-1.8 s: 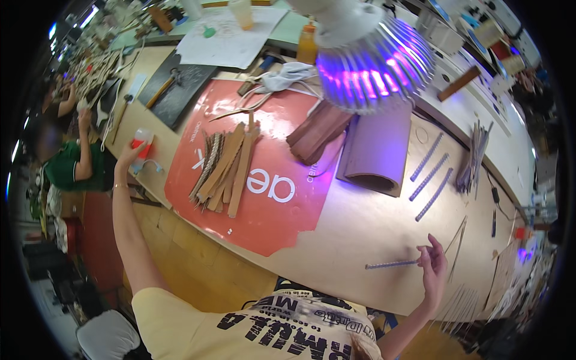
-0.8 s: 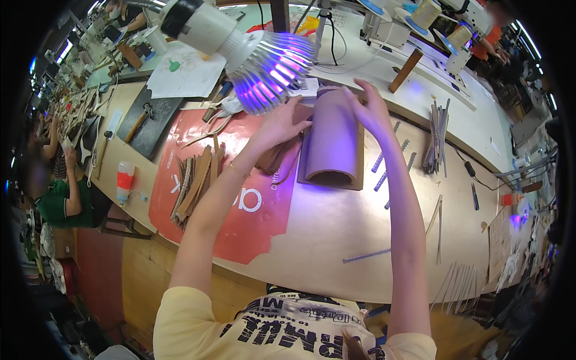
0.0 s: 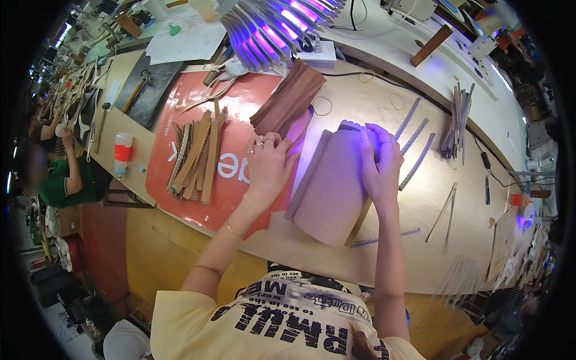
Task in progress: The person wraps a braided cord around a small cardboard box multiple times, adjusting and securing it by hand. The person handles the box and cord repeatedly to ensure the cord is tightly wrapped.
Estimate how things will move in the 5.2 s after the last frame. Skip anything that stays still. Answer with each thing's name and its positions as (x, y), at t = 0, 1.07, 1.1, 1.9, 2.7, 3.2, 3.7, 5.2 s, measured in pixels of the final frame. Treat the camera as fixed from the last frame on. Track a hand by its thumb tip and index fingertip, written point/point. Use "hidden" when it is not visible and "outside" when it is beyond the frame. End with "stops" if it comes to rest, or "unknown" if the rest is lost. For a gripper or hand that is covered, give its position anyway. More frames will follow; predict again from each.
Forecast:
arched cardboard form: (333, 187) (347, 180) stops
finned UV lamp: (277, 25) (238, 32) stops
curled brown leather strip: (301, 128) (303, 171) (302, 170) (297, 155) (291, 153) stops
silver braided cord: (383, 238) (383, 238) (383, 238) (383, 238) (392, 241) (399, 177) (295, 131) (439, 164)
left hand: (293, 152)/(288, 144) (287, 177)/(296, 165) (285, 178)/(295, 166) (277, 160)/(275, 149) (303, 225)/(313, 210) (337, 191)/(335, 170) (260, 115)/(273, 111) (284, 157)/(273, 135)
right hand: (363, 138)/(370, 127) (282, 90)/(283, 15) (270, 94)/(275, 22) (401, 181)/(405, 174) (377, 247)/(378, 241) (375, 181)/(374, 181) (302, 173)/(292, 178) (484, 146)/(467, 126)

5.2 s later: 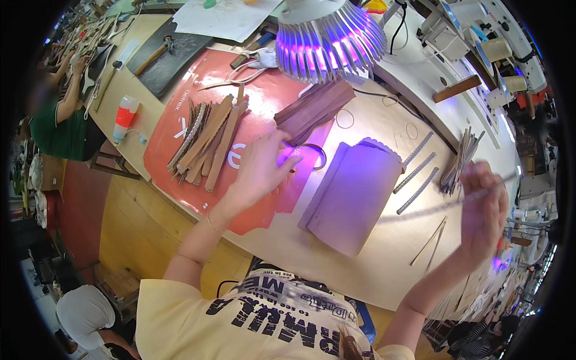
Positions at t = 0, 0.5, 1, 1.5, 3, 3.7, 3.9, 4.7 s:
curled brown leather strip: (311, 156) (320, 164) (355, 130) (384, 133) stops
silver braided cord: (452, 203) (437, 245) (436, 253) (435, 258) (427, 260) (438, 269) (427, 245) (367, 202)
flat brown leather strip: hidden hidden hidden hidden (264, 245) (373, 207) (361, 202) (348, 201)
left hand: (300, 161)/(294, 136) (294, 164)/(299, 158) (350, 120)/(360, 117) (346, 95)/(352, 87) (261, 218)/(265, 211) (381, 199)/(377, 194) (350, 189)/(346, 186) (332, 207)/(335, 195)
right hand: (490, 197)/(481, 178) (462, 237)/(453, 234) (456, 242)/(446, 236) (451, 237)/(442, 239) (434, 240)/(427, 241) (443, 259)/(438, 254) (424, 240)/(418, 234) (368, 207)/(369, 204)

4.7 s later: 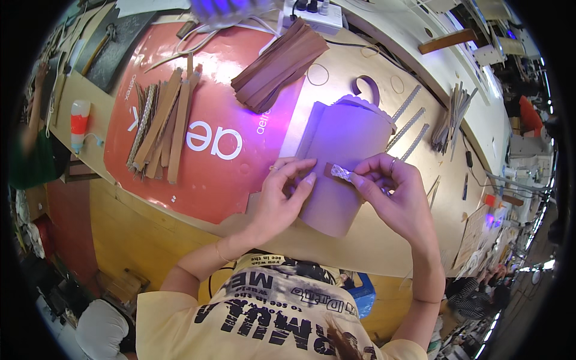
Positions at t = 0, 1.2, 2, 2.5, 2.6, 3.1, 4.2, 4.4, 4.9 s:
silver braided cord: (356, 179) (351, 166) (341, 174) (341, 174) (341, 174) (340, 175) (349, 177) stops
flat brown leather strip: (331, 171) (345, 171) (342, 181) (341, 180) (340, 180) (336, 178) (339, 179) (340, 179) (335, 175)
left hand: (313, 180)/(315, 166) (334, 179)/(339, 171) (327, 178)/(338, 174) (325, 181)/(338, 173) (322, 181)/(336, 173) (319, 167)/(331, 171) (322, 165)/(326, 172) (321, 166)/(326, 171) (315, 180)/(312, 155)
right hand: (356, 180)/(358, 175) (357, 170)/(359, 166) (345, 177)/(348, 175) (345, 176)/(348, 174) (344, 176)/(348, 175) (343, 176)/(347, 174) (358, 181)/(372, 164) (357, 182)/(374, 163) (355, 178)/(373, 157)

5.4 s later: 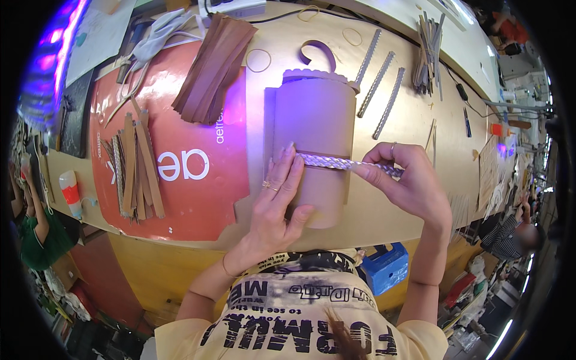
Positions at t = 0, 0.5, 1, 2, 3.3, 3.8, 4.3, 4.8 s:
silver braided cord: (344, 165) (335, 165) (329, 164) (327, 164) (318, 167) (316, 167) (316, 165) (324, 166)
flat brown leather strip: (324, 156) (320, 157) (316, 157) (316, 157) (313, 161) (312, 161) (314, 160) (324, 161)
left hand: (316, 205)/(299, 156) (309, 200)/(292, 156) (300, 201)/(284, 153) (326, 216)/(303, 159) (326, 217)/(297, 159) (326, 217)/(296, 158) (326, 217)/(297, 157) (323, 213)/(296, 156)
right hand: (354, 168)/(368, 169) (346, 164)/(352, 172) (337, 165)/(344, 176) (342, 167)/(340, 173) (337, 170)/(333, 172) (335, 168)/(335, 173) (332, 167)/(336, 166) (347, 174)/(360, 166)

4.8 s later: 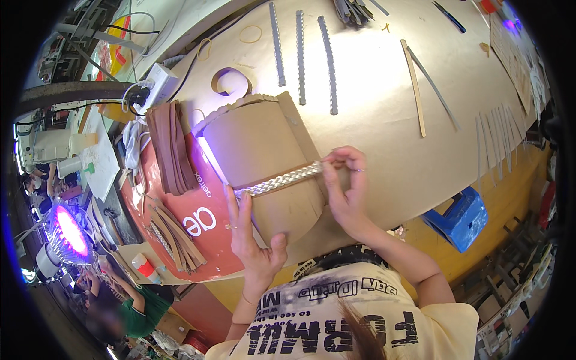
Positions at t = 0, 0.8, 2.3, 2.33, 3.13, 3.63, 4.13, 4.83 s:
silver braided cord: (280, 181) (268, 186) (286, 179) (286, 179) (284, 163) (278, 176) (185, 189) (185, 215)
flat brown leather strip: (277, 176) (266, 181) (284, 175) (284, 175) (282, 160) (276, 173) (187, 188) (186, 214)
left hand: (288, 229)/(243, 190) (281, 242)/(238, 189) (324, 235)/(274, 180) (323, 234)/(273, 180) (322, 208)/(262, 170) (294, 193)/(261, 175) (213, 228)/(206, 223) (204, 232)/(191, 235)
right hand: (321, 169)/(333, 152) (303, 211)/(311, 166) (334, 207)/(342, 144) (334, 204)/(341, 143) (326, 180)/(331, 128) (308, 186)/(294, 137) (314, 173)/(305, 117) (334, 145)/(331, 104)

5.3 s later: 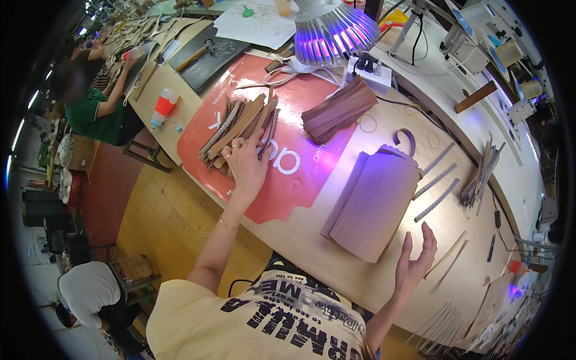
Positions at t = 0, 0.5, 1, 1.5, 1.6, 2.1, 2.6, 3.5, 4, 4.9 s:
silver braided cord: (271, 133) (270, 133) (341, 158) (374, 221) (370, 202) (367, 205) (356, 203) (360, 194) (369, 183) (360, 173)
flat brown leather strip: (273, 134) (272, 134) (343, 160) (378, 220) (375, 200) (372, 205) (360, 201) (364, 194) (374, 182) (364, 173)
left hand: (272, 148)/(262, 135) (260, 142)/(259, 128) (313, 177)/(312, 146) (352, 219)/(390, 197) (364, 197)/(368, 132) (370, 210)/(360, 146) (359, 211)/(359, 153) (362, 171)/(363, 140) (374, 146)/(375, 129) (360, 181)/(373, 143)
right hand: (411, 236)/(425, 224) (412, 234)/(427, 222) (412, 235)/(427, 224) (376, 238)/(426, 201) (381, 239)/(434, 203) (377, 245)/(431, 210) (368, 244)/(432, 212) (369, 235)/(393, 206) (377, 235)/(402, 203) (366, 240)/(402, 206)

